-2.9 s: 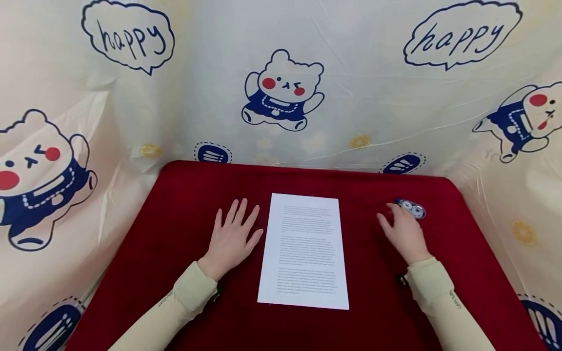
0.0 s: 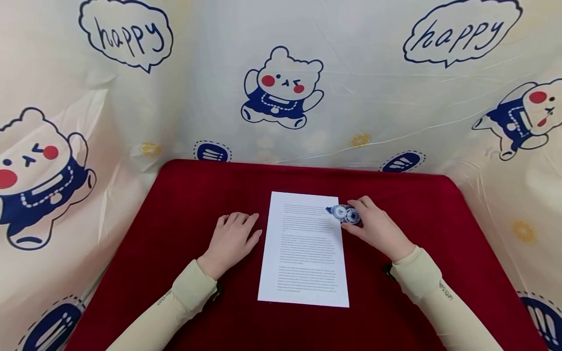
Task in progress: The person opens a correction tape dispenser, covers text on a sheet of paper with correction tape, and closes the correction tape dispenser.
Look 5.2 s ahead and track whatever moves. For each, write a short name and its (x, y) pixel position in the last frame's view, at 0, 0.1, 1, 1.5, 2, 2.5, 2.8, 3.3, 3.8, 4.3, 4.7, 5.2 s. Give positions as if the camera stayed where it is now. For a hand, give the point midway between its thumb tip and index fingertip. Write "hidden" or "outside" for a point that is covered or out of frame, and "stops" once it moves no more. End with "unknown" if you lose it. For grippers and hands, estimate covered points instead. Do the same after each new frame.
blue correction tape dispenser: (343, 214) (341, 215) (327, 223) (319, 228) (321, 227) (320, 229) (320, 230) (318, 206) (302, 196) (291, 198) stops
left hand: (249, 224) (250, 224) (260, 229) (295, 232) (298, 232) (305, 240) (301, 242) (268, 224) (269, 216) stops
right hand: (338, 216) (335, 219) (320, 226) (312, 231) (313, 230) (311, 234) (305, 232) (304, 208) (290, 202) (281, 201) stops

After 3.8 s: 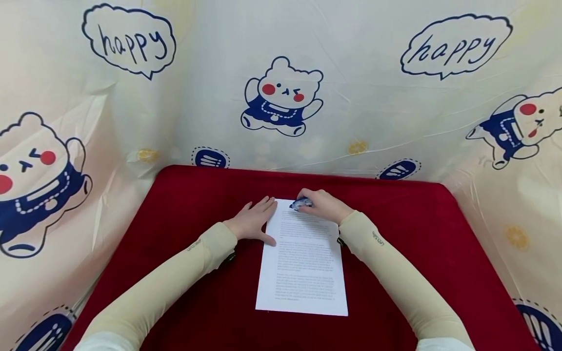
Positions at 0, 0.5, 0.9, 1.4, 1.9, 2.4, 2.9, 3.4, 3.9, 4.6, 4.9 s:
blue correction tape dispenser: (301, 203) (291, 204) (290, 205) (287, 207) (288, 206) (290, 206) (286, 206) (287, 206) (289, 206) (294, 206) (296, 206)
right hand: (289, 208) (279, 208) (278, 208) (279, 208) (279, 207) (281, 207) (277, 208) (279, 208) (281, 208) (285, 208) (287, 208)

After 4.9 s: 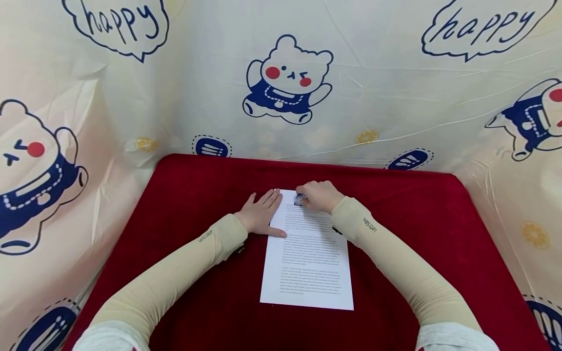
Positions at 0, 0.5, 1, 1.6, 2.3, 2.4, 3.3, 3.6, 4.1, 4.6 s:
blue correction tape dispenser: (300, 199) (304, 199) (310, 199) (315, 199) (322, 200) (323, 200) (333, 201) (336, 201) (341, 202) (342, 202)
right hand: (291, 200) (295, 201) (301, 201) (308, 202) (314, 202) (315, 202) (325, 204) (327, 203) (332, 205) (333, 207)

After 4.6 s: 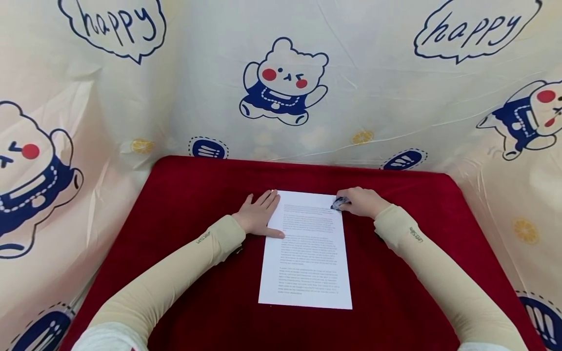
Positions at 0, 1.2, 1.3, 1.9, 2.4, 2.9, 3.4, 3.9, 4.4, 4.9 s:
blue correction tape dispenser: (339, 202) (313, 198) (312, 199) (309, 202) (307, 201) (306, 201) (308, 202) (312, 202) (316, 202) (320, 202)
right hand: (330, 207) (302, 201) (301, 202) (299, 205) (298, 203) (298, 202) (299, 203) (303, 203) (307, 204) (311, 204)

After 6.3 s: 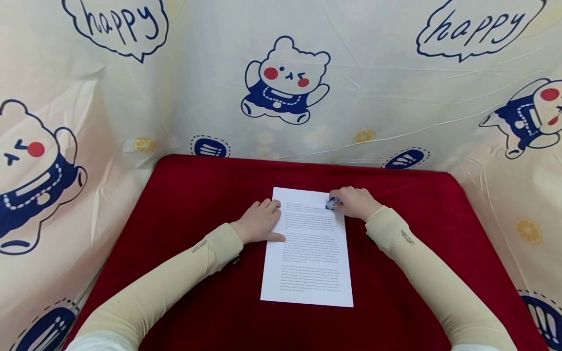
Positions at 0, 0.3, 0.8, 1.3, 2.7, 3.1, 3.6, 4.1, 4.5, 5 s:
blue correction tape dispenser: (333, 203) (336, 202) (341, 204) (342, 203) (313, 202) (312, 203) (311, 203) (313, 203) (315, 203) (321, 203)
right hand: (324, 205) (327, 206) (332, 207) (332, 206) (301, 206) (300, 206) (301, 205) (303, 205) (308, 206) (312, 206)

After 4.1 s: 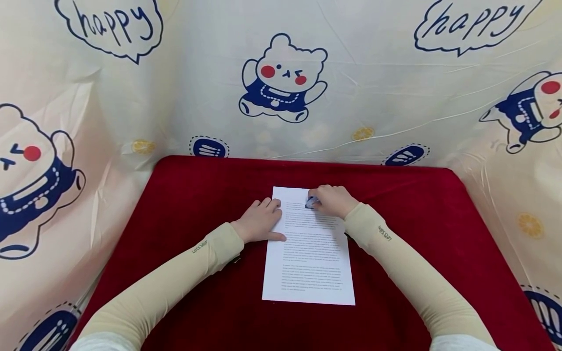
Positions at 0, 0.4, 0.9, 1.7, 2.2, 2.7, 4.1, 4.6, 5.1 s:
blue correction tape dispenser: (313, 202) (315, 201) (320, 202) (330, 203) (336, 203) (343, 203) (327, 199) (306, 203) (301, 204)
right hand: (303, 204) (307, 205) (312, 205) (321, 206) (327, 206) (333, 206) (315, 203) (295, 208) (290, 209)

